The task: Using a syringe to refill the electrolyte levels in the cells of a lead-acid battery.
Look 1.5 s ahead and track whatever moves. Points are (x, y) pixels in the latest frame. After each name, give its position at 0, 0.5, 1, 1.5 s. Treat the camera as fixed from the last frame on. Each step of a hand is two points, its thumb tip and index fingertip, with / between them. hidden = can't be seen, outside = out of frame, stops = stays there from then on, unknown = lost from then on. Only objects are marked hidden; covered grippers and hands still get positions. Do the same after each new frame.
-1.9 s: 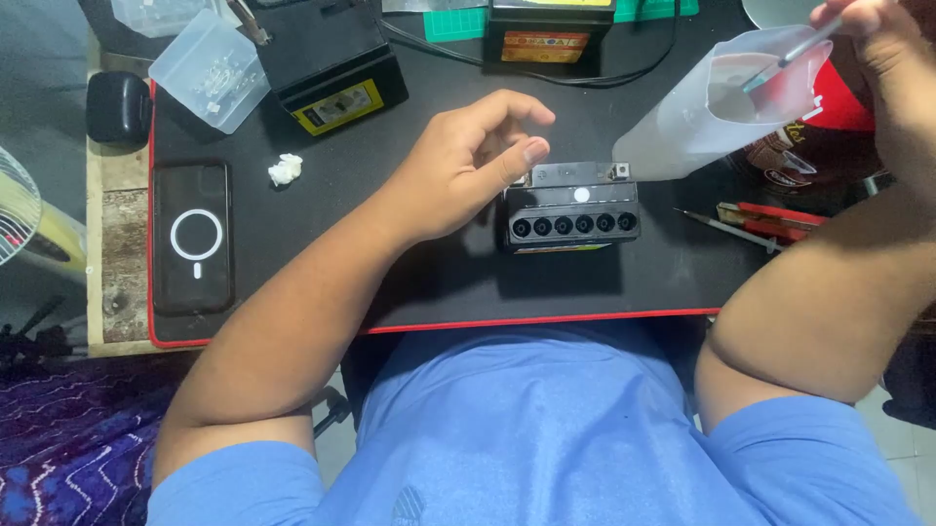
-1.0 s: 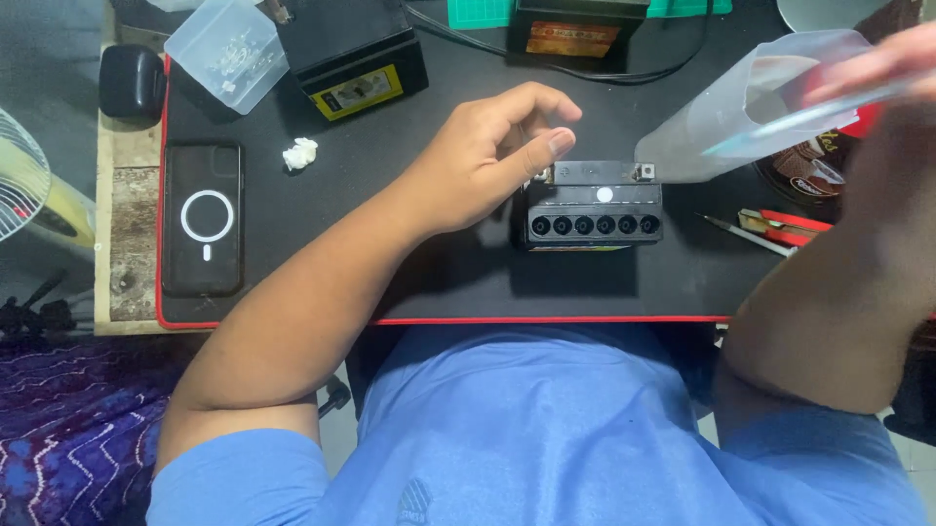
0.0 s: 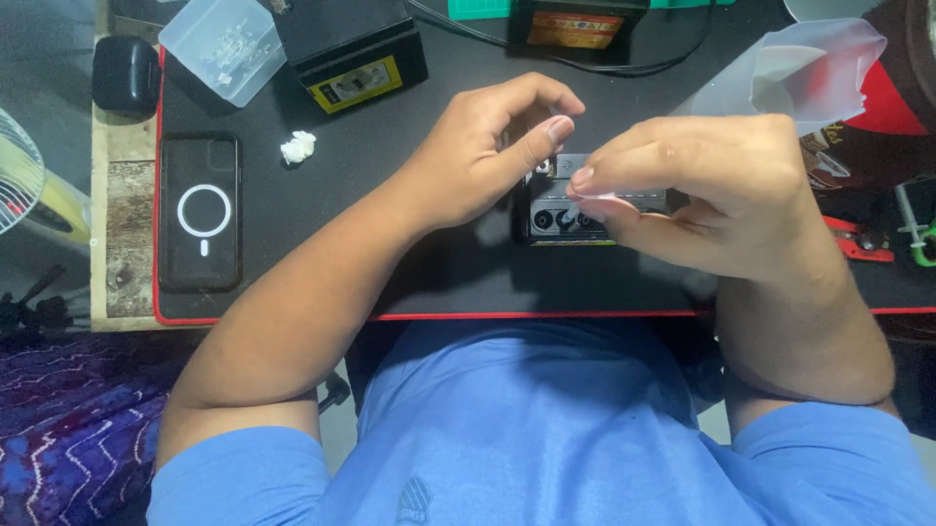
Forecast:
left hand: (564, 129)/(578, 116) (572, 228)/(581, 194) (579, 225)/(580, 204) (574, 225)/(589, 195)
right hand: (581, 197)/(583, 186) (581, 199)/(586, 182) (586, 182)/(590, 175) (594, 184)/(623, 164)

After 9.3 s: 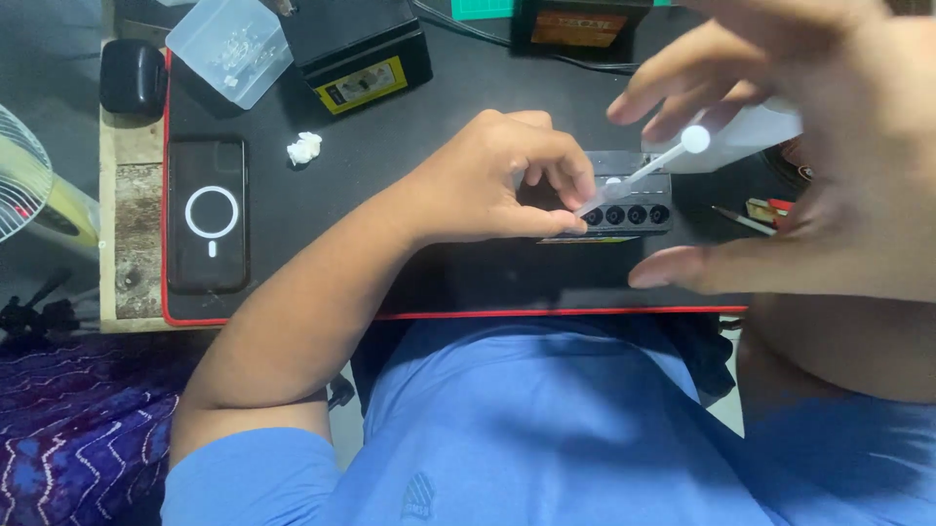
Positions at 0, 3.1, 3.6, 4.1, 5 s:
clear syringe with blue needle hub: (622, 186) hidden hidden (862, 139) (632, 202)
left hand: (580, 225)/(580, 203) (557, 102)/(568, 111) (554, 105)/(566, 114) (560, 121)/(563, 117) (563, 122)/(565, 117)

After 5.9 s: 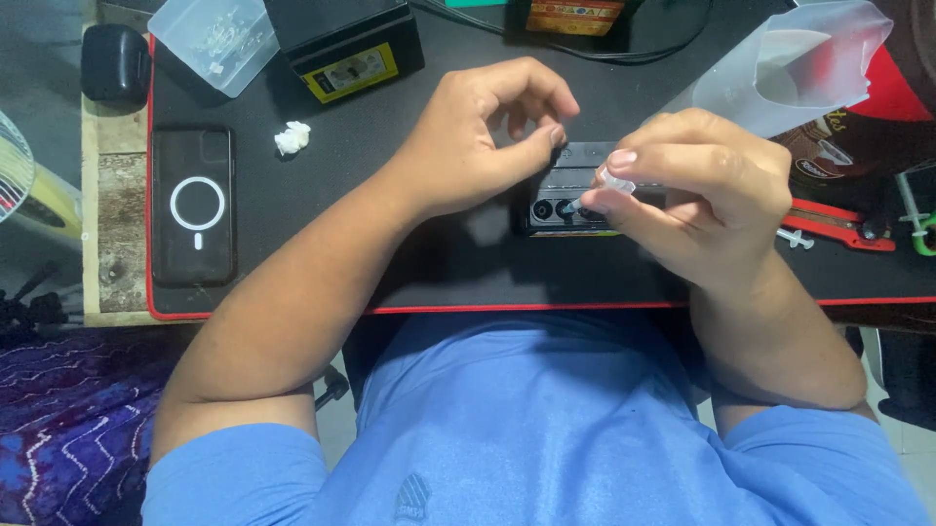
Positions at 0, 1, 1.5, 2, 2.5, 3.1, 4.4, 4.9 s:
left hand: (557, 134)/(570, 121) (576, 217)/(582, 192) (572, 210)/(577, 192) (566, 208)/(573, 192) (568, 211)/(574, 192) (569, 214)/(572, 196) (571, 218)/(574, 198) (571, 222)/(574, 199)
right hand: (578, 188)/(620, 166) (617, 174)/(615, 159) (639, 188)/(611, 172) (629, 171)/(607, 171) (627, 187)/(600, 178) (622, 174)/(607, 180) unknown

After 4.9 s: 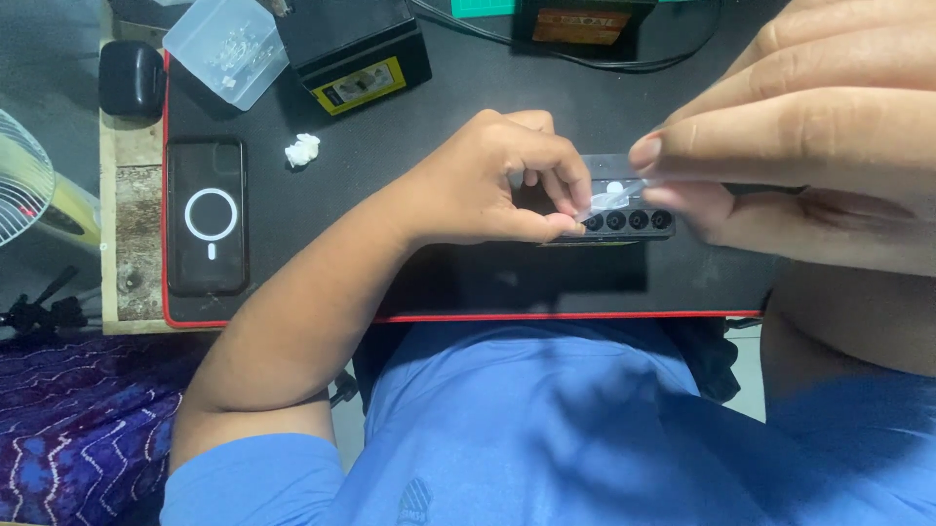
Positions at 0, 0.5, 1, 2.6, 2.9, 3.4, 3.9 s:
clear syringe with blue needle hub: (614, 194) (624, 193) (625, 191) (644, 155) (721, 86) (799, 63) (865, 43)
left hand: (578, 233)/(581, 210) (581, 235)/(581, 212) (578, 234)/(578, 211) (573, 237)/(593, 190) (536, 163)/(596, 143) (540, 146)/(597, 132) (544, 133)/(590, 132)

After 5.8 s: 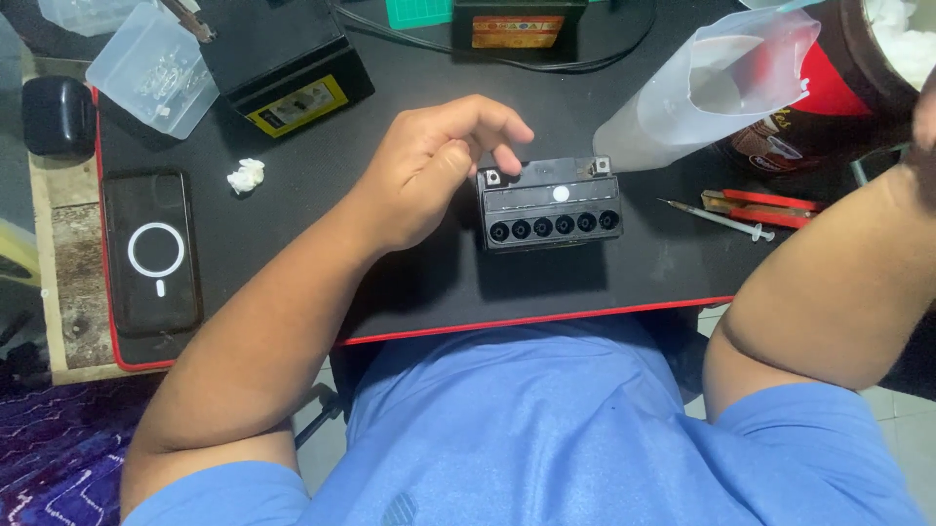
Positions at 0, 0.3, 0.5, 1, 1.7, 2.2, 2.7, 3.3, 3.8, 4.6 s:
clear syringe with blue needle hub: hidden (807, 79) (689, 138) (569, 181) (533, 213) (528, 220) (535, 217) (541, 214) (548, 211) (558, 206)
left hand: (461, 153)/(525, 141) (461, 153)/(523, 141) (466, 153)/(524, 142) (466, 151)/(524, 138) (465, 156)/(524, 144) (482, 210)/(535, 183) (530, 238)/(542, 194) (528, 240)/(534, 204) (529, 241)/(532, 203) (527, 238)/(527, 211)

